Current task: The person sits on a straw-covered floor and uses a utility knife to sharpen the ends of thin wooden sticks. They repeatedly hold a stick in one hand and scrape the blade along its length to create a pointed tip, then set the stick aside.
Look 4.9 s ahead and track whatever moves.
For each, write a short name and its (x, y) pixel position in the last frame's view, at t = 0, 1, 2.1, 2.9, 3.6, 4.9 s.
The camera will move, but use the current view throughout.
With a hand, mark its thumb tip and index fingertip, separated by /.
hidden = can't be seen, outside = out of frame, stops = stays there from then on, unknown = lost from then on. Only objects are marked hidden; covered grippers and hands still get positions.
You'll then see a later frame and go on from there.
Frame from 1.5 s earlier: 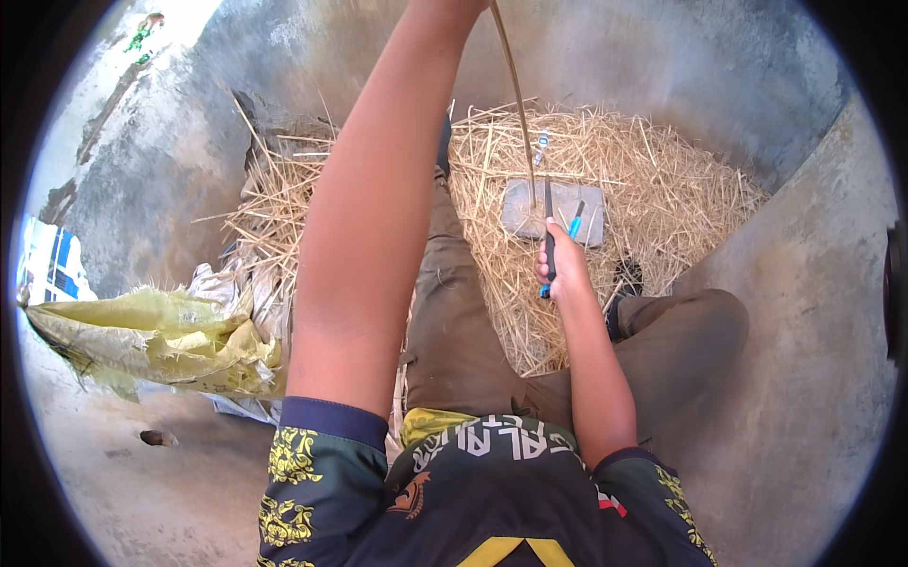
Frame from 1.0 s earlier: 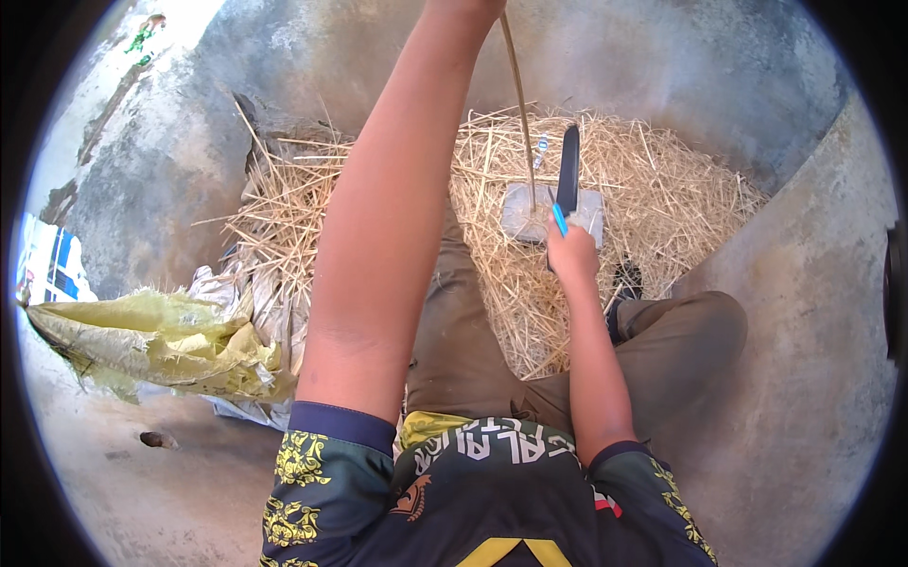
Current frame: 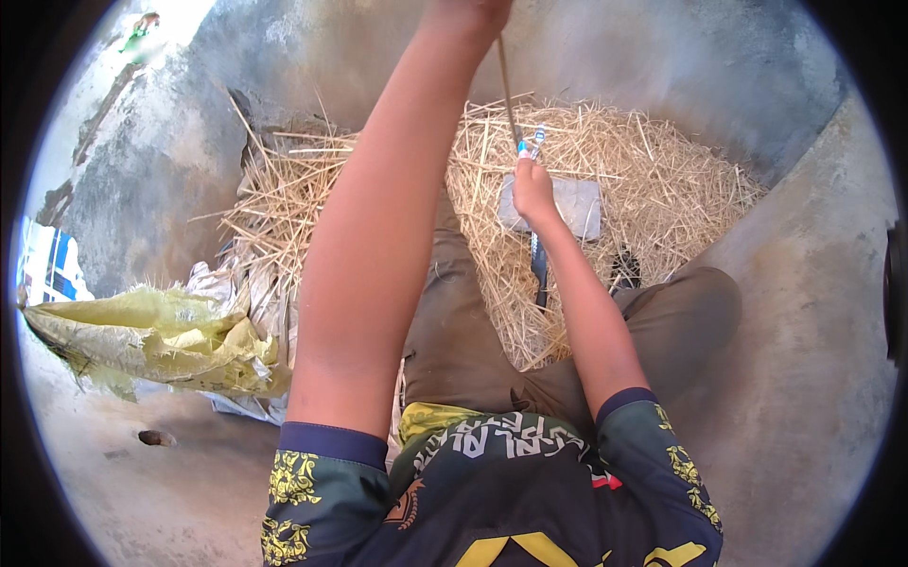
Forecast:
long thin bamboo stick: (506, 88) (516, 67) (509, 93) (488, 95) (509, 93) (495, 83)
black kitchen knife: (539, 259) (539, 259) (539, 259) (539, 259) (539, 259) (529, 243)
blue utility knife: (525, 159) (530, 156) (515, 162) (507, 148) (544, 204) (542, 272)
right hand: (520, 151)/(514, 179) (528, 151)/(517, 184) (516, 159)/(502, 191) (509, 152)/(499, 183) (542, 194)/(528, 214) (529, 280)/(543, 283)

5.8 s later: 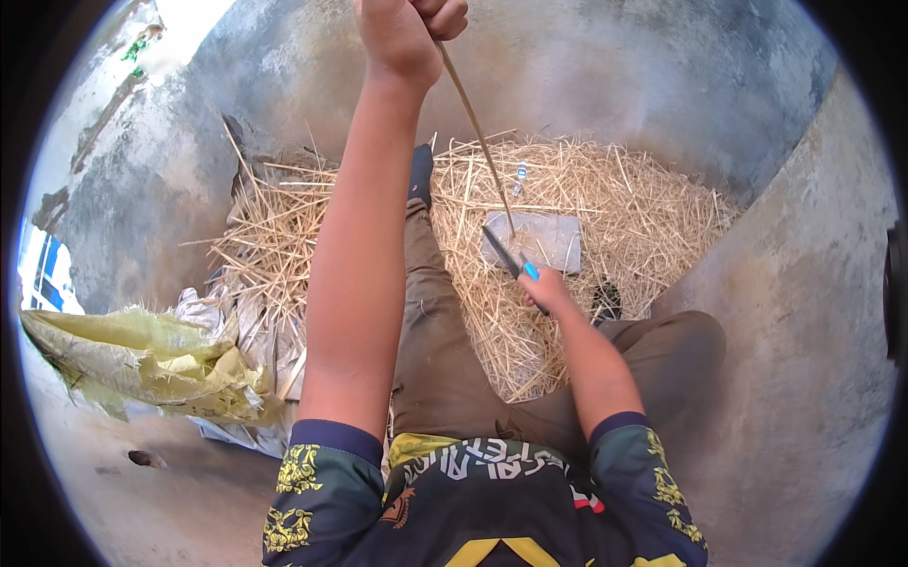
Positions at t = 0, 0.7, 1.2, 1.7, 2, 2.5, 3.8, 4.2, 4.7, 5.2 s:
long thin bamboo stick: (471, 113) (497, 125) (485, 130) (489, 141) (491, 148) (485, 139) (488, 128) (487, 147) (514, 140) (458, 103)
black kitchen knife: (509, 262) (530, 229) (532, 215) (508, 229) (547, 210) (533, 221) (533, 238) (521, 244) (530, 264) (517, 265)
blue utility knife: (533, 275) (552, 250) (547, 242) (534, 252) (565, 244) (555, 248) (550, 260) (541, 271) (537, 281) (514, 288)
left hand: outside/(400, 1) outside outside outside outside outside outside outside outside outside
right hand: (519, 284)/(529, 290) (528, 234)/(533, 257) (530, 232)/(532, 255) (516, 240)/(517, 263) (541, 229)/(539, 250) (532, 233)/(532, 258) (533, 239)/(531, 272) (529, 243)/(520, 281) (516, 267)/(515, 282) (507, 292)/(521, 300)

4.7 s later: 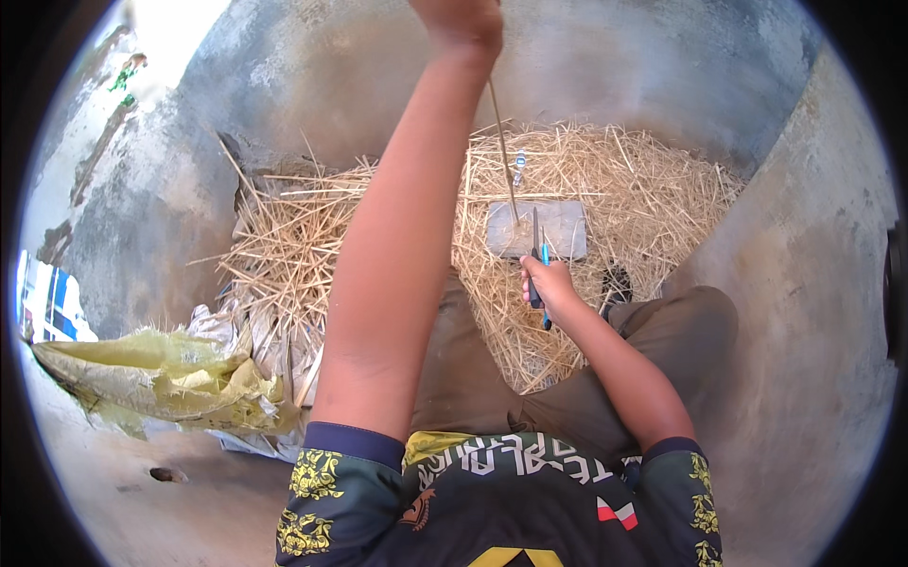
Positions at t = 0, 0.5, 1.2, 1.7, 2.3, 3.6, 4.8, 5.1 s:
long thin bamboo stick: (499, 128) (438, 96) (492, 215) (584, 220) (557, 211) (553, 164) (562, 174) (564, 171)
black kitchen knife: (535, 252) (520, 255) (518, 311) stops
blue utility knife: (545, 269) (522, 277) (610, 218) (629, 209) (603, 200) (561, 234) (603, 86) (598, 166)
left hand: outside outside (349, 265)/(377, 249) (469, 370)/(475, 382) (469, 355)/(472, 377) (491, 344)/(491, 362) (478, 375)/(482, 391) (483, 373)/(486, 400)
right hand: (522, 257)/(522, 272) (515, 282)/(530, 290) (614, 176)/(595, 175) (625, 170)/(609, 181) (587, 188)/(595, 206) (558, 201)/(574, 231) (594, 91)/(604, 124) (588, 137)/(600, 168)

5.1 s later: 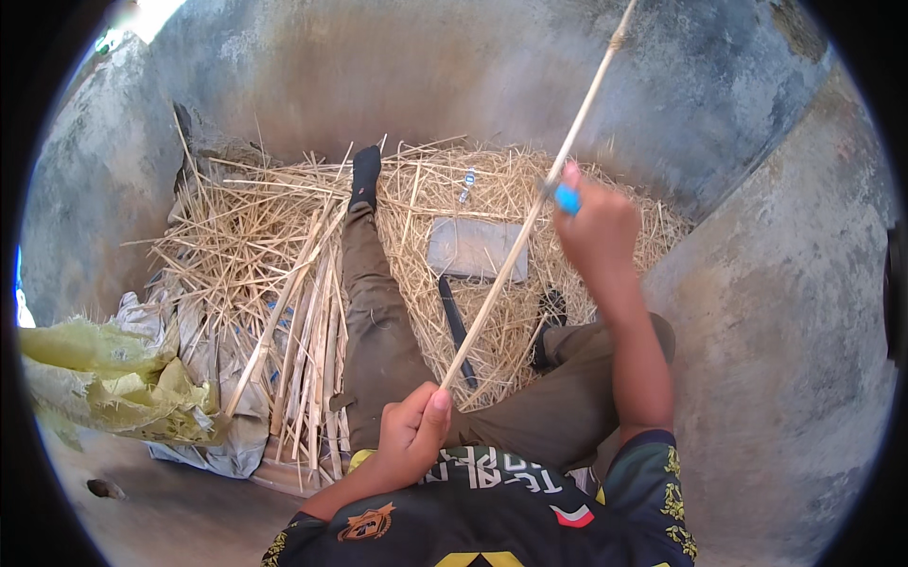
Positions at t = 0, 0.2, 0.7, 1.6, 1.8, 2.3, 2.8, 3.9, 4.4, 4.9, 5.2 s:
long thin bamboo stick: (539, 201) (531, 191) (543, 199) (300, 189) (285, 239) (410, 253) (488, 224) (532, 245) (530, 249) (493, 250) (516, 256)
blue utility knife: (570, 201) (524, 269) (591, 177) (554, 240) (531, 253) (637, 217) (710, 218) (591, 216) (587, 216) (555, 206) (585, 194)
left hand: (442, 394)/(442, 421) (446, 383)/(450, 412) (458, 397)/(455, 418) (419, 295)/(433, 298) (434, 250)/(447, 245) (456, 297)/(455, 250) (432, 279)/(424, 220) (498, 319)/(498, 317) (488, 333)/(487, 323) (469, 319)/(465, 309) (480, 332)/(477, 327)
right hand: (568, 173)/(571, 203) (519, 226)/(534, 256) (586, 166)/(589, 198) (508, 237)/(508, 252) (484, 262)/(480, 269) (580, 213)/(571, 218) (662, 184)/(654, 196) (563, 194)/(574, 211) (572, 193)/(574, 216) (540, 182)/(541, 205) (574, 171)/(572, 197)

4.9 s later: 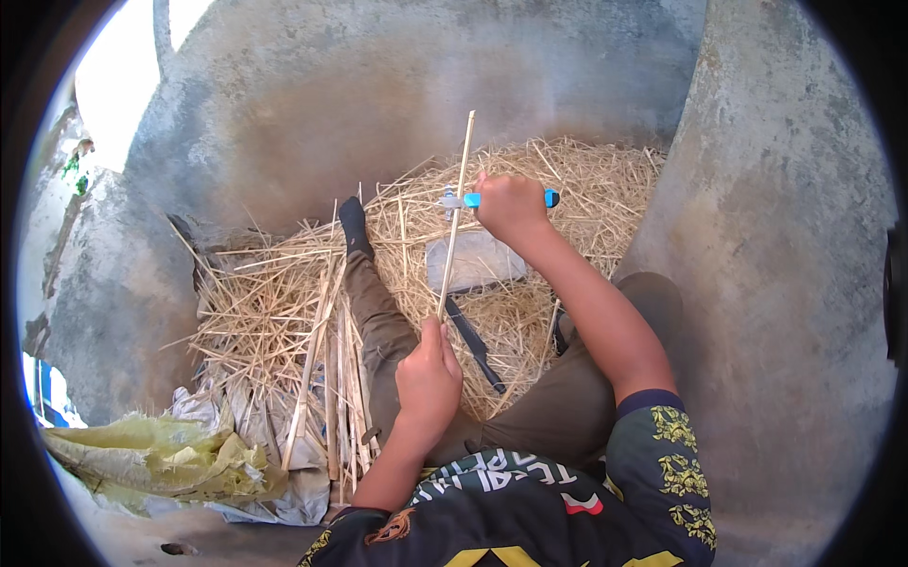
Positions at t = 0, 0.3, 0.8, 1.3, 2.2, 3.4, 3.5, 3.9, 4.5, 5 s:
long thin bamboo stick: (448, 262) (471, 261) (492, 264) (466, 266) (377, 319) (414, 210) (420, 213) (404, 159) (417, 211) (421, 216)
black kitchen knife: (474, 342) (474, 342) (474, 342) (474, 342) (474, 342) (481, 304) (513, 284) (465, 266) (482, 271) (470, 272)
blue utility knife: (490, 200) (513, 176) (555, 151) (496, 186) (510, 245) (531, 338) stops
left hand: (445, 333)/(439, 324) (459, 343)/(456, 338) (466, 354)/(468, 365) (446, 348)/(452, 369) (372, 327)/(368, 340) (394, 197)/(388, 199) (398, 194)/(393, 197) (429, 192)/(430, 192) (409, 192)/(408, 200) (407, 206)/(411, 206)
right hand: (480, 181)/(493, 201) (510, 156)/(520, 182) (540, 151)/(546, 172) (490, 174)/(504, 193) (511, 253)/(524, 253) (501, 329)/(516, 339) (514, 305)/(524, 319) (472, 277)/(481, 292) (483, 287)/(490, 304) (477, 286)/(487, 302)

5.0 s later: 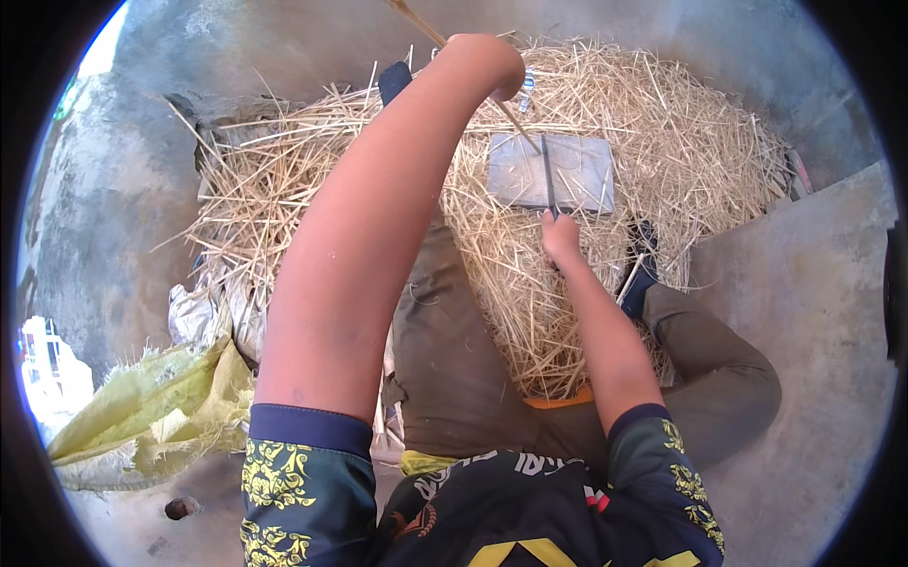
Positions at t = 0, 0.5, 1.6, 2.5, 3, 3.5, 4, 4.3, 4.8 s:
long thin bamboo stick: (502, 106) (491, 104) (496, 107) (485, 224) (554, 274) (647, 315) (631, 226) (642, 223) (612, 200)
black kitchen knife: (549, 191) (546, 194) (549, 190) (537, 218) stops
blue utility knife: (604, 297) (604, 297) (604, 297) (574, 285) (653, 286) (771, 295) (738, 323) (619, 349) (589, 367)
left hand: (485, 89)/(487, 88) (473, 85)/(468, 87) (485, 78)/(475, 87) (477, 239)/(488, 255) (530, 315)/(541, 310) (523, 418)/(520, 378) (515, 382)/(528, 383) (526, 375)/(537, 380) (522, 364)/(523, 351)
right hand: (545, 202)/(550, 223) (543, 202)/(549, 221) (539, 204)/(541, 220) (574, 280)/(578, 271) (610, 241)/(611, 250) (749, 217)/(728, 224) (694, 250)/(688, 242) (586, 295)/(602, 296) (575, 280)/(590, 302)

